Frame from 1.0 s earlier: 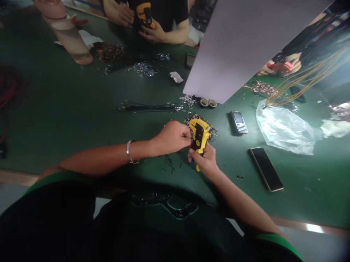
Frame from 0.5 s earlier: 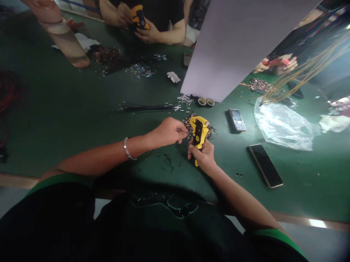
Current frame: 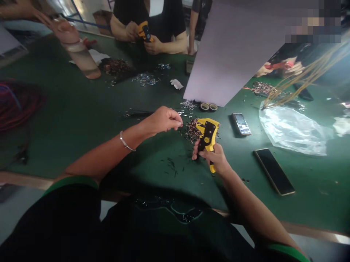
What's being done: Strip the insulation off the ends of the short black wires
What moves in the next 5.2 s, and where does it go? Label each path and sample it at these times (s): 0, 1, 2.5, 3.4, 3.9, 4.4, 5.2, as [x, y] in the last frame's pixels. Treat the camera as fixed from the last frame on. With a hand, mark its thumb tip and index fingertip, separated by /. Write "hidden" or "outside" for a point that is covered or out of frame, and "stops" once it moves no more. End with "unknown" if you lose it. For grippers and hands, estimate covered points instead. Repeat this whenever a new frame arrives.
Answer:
yellow and black wire stripper: [208, 138] [201, 144] [194, 142] [201, 140] [206, 144] [187, 151] [188, 149]
short black wire: [182, 124] [182, 131] [179, 130] [178, 124] [185, 121] [179, 113] [178, 114]
left hand: [178, 125]/[180, 127] [181, 130]/[183, 132] [181, 131]/[180, 132] [178, 123]/[178, 125] [185, 115]/[187, 119] [179, 114]/[182, 115] [179, 120]/[179, 121]
right hand: [197, 153]/[195, 144] [194, 163]/[190, 153] [188, 159]/[189, 152] [197, 159]/[196, 152] [197, 163]/[197, 156] [187, 167]/[185, 162] [185, 166]/[184, 160]

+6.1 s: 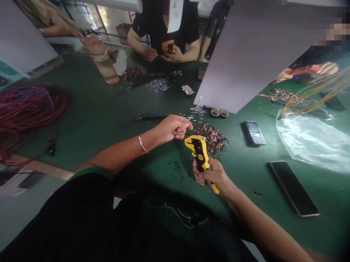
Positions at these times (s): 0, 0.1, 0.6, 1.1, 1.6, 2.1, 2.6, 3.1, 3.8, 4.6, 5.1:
yellow and black wire stripper: [201, 156] [201, 154] [200, 152] [207, 149] [217, 147] [206, 154] [205, 158] [207, 158] [202, 160] [185, 162] [201, 158]
short black wire: [191, 122] [188, 122] [189, 121] [189, 122] [187, 115] [184, 111] [188, 116] [191, 120] stops
left hand: [192, 126]/[190, 129] [192, 126]/[190, 129] [190, 125]/[189, 128] [187, 123]/[188, 125] [190, 119]/[191, 122] [187, 116]/[189, 119] [190, 121]/[192, 123] [191, 125]/[194, 126] [191, 123]/[192, 124] [192, 123]/[190, 125] [194, 124]/[190, 127]
right hand: [198, 176]/[196, 166] [200, 175]/[196, 166] [199, 173]/[197, 162] [209, 165]/[208, 155] [209, 170]/[206, 157] [203, 178]/[194, 162] [200, 181]/[193, 166] [200, 179]/[196, 169] [193, 175]/[194, 171] [190, 178]/[192, 172] [197, 178]/[196, 170]

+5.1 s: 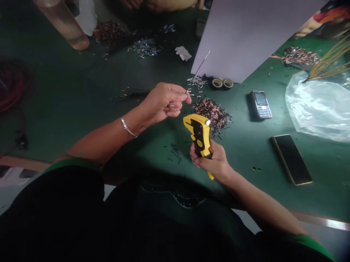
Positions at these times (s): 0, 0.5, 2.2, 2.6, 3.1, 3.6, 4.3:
yellow and black wire stripper: [201, 139] [201, 142] [229, 129] [222, 131] [222, 134] [206, 136] [217, 132]
short black wire: [188, 91] [185, 91] [157, 113] [168, 94] [192, 114] [187, 112] [190, 113]
left hand: [192, 98]/[188, 102] [189, 98]/[186, 99] [166, 109]/[176, 102] [167, 106]/[177, 94] [193, 116]/[195, 118] [188, 111]/[190, 115] [187, 113]/[187, 117]
right hand: [196, 161]/[195, 153] [197, 163]/[196, 153] [216, 151]/[216, 141] [210, 156]/[210, 147] [211, 160]/[208, 150] [196, 151]/[197, 146] [204, 153]/[203, 143]

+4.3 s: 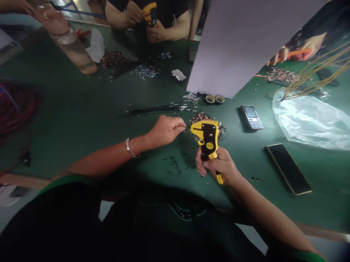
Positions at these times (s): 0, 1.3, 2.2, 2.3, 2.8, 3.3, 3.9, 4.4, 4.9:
yellow and black wire stripper: [209, 144] [213, 135] [231, 132] [221, 131] [228, 131] [234, 132] [216, 140] [213, 144] [212, 147]
short black wire: [184, 127] [180, 125] [178, 120] [174, 120] [185, 136] [188, 142] [182, 125] [184, 126] [184, 127]
left hand: [181, 127]/[182, 131] [181, 124]/[181, 127] [176, 119]/[176, 123] [175, 120]/[175, 125] [182, 135]/[182, 142] [187, 141]/[186, 147] [179, 125]/[181, 130] [181, 125]/[184, 128] [181, 126]/[184, 129]
right hand: [199, 165]/[197, 155] [216, 160]/[207, 151] [222, 152]/[217, 140] [215, 154]/[210, 141] [218, 150]/[213, 135] [222, 152]/[216, 136] [211, 164]/[201, 147] [212, 170]/[199, 153] [205, 170]/[197, 155]

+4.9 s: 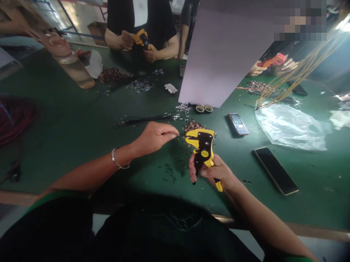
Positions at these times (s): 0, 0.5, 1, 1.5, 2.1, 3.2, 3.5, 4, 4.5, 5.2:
yellow and black wire stripper: [205, 153] [206, 154] [197, 153] [198, 145] [208, 147] [201, 156] [195, 153] [194, 150] [194, 148] [204, 148]
right hand: [200, 175]/[192, 161] [198, 172]/[196, 166] [187, 168]/[190, 165] [196, 160]/[198, 155] [201, 166]/[196, 157] [191, 171]/[191, 167] [186, 168]/[189, 165] [187, 166]/[189, 161] [189, 165]/[189, 159] [197, 167]/[195, 159]

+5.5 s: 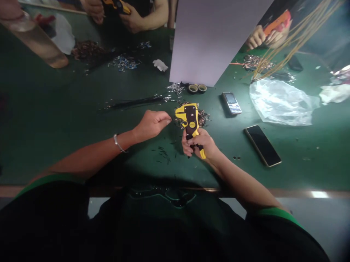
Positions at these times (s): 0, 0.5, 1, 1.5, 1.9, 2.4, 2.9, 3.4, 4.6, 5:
yellow and black wire stripper: [192, 124] [206, 122] [193, 131] [179, 143] [172, 148] [184, 135] [188, 134] [189, 131] [170, 149] [170, 149]
short black wire: [170, 119] [146, 87] [163, 97] [163, 104] [162, 101] [161, 106] [155, 101] [155, 97] [161, 106] [166, 111]
left hand: [171, 119]/[172, 122] [150, 85]/[155, 93] [162, 93]/[168, 95] [165, 107]/[166, 108] [165, 105]/[164, 108] [163, 111]/[164, 110] [159, 106]/[159, 106] [159, 100]/[159, 103] [163, 107]/[163, 110] [166, 110]/[167, 113]
right hand: [191, 144]/[189, 137] [196, 143]/[195, 135] [187, 151]/[187, 144] [181, 159]/[181, 156] [179, 162]/[180, 158] [181, 153]/[181, 145] [182, 151]/[182, 146] [185, 145]/[181, 139] [164, 138]/[167, 146] [174, 144]/[177, 153]

